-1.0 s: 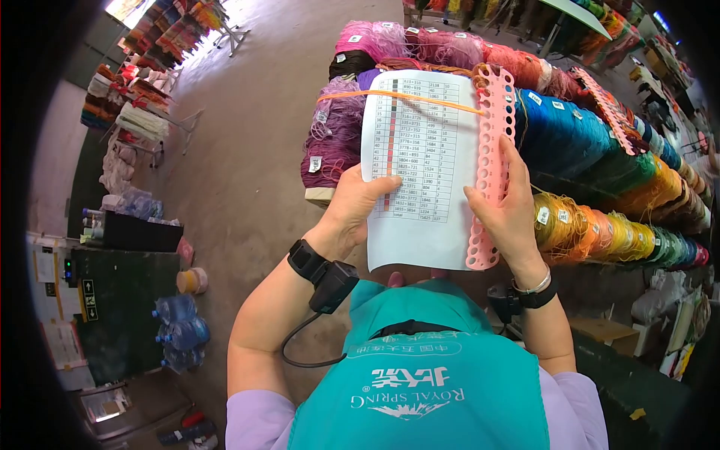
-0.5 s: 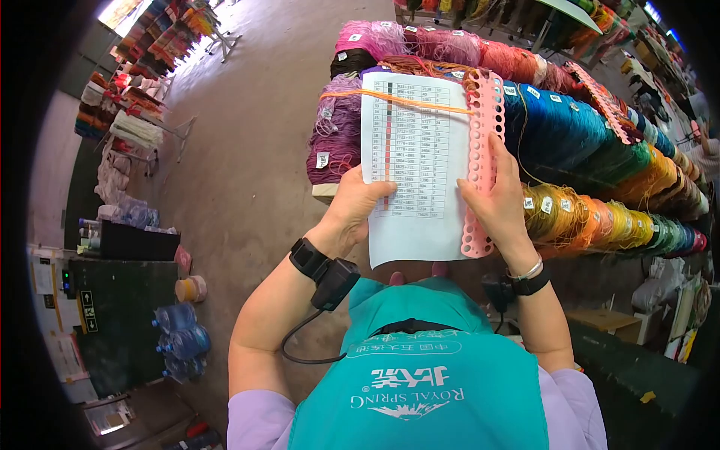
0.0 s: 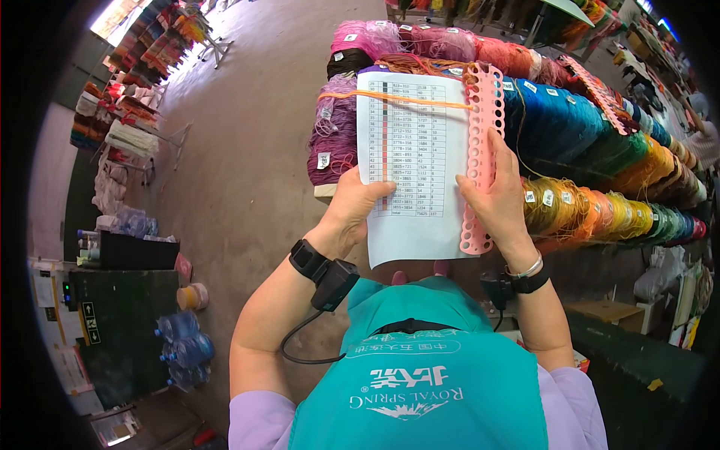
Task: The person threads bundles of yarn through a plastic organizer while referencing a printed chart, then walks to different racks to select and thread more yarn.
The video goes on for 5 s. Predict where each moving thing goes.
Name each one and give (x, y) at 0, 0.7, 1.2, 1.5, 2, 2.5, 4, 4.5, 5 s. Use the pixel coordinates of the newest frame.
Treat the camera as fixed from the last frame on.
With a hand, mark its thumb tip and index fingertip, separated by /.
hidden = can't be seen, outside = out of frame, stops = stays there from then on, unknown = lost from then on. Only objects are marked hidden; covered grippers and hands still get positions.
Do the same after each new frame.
printed color chart sheet: (412, 165) (403, 168) (310, 178) (256, 167) (196, 133) (197, 67) outside outside outside
pink plastic organizer with threaded yarn: (481, 157) (483, 157) (404, 14) outside (189, 21) (215, 3) outside outside outside
left hand: (395, 184)/(400, 166) (378, 190)/(387, 167) (286, 200)/(293, 177) (237, 191)/(242, 176) (185, 149)/(190, 141) (188, 77)/(193, 73) outside outside outside
right hand: (463, 180)/(493, 131) (462, 183)/(498, 130) (372, 32)/outside outside (170, 15)/outside (209, 8)/outside outside outside outside

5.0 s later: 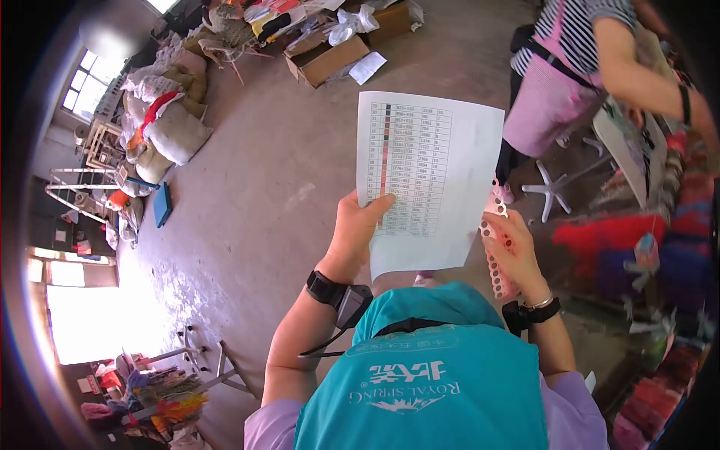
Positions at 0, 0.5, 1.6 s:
printed color chart sheet: (429, 180) (378, 36) outside
pink plastic organizer with threaded yarn: (495, 227) (430, 62) outside
left hand: (391, 199)/(394, 188) (357, 43)/(360, 45) outside
right hand: (487, 240)/(488, 218) (427, 74)/(426, 62) outside

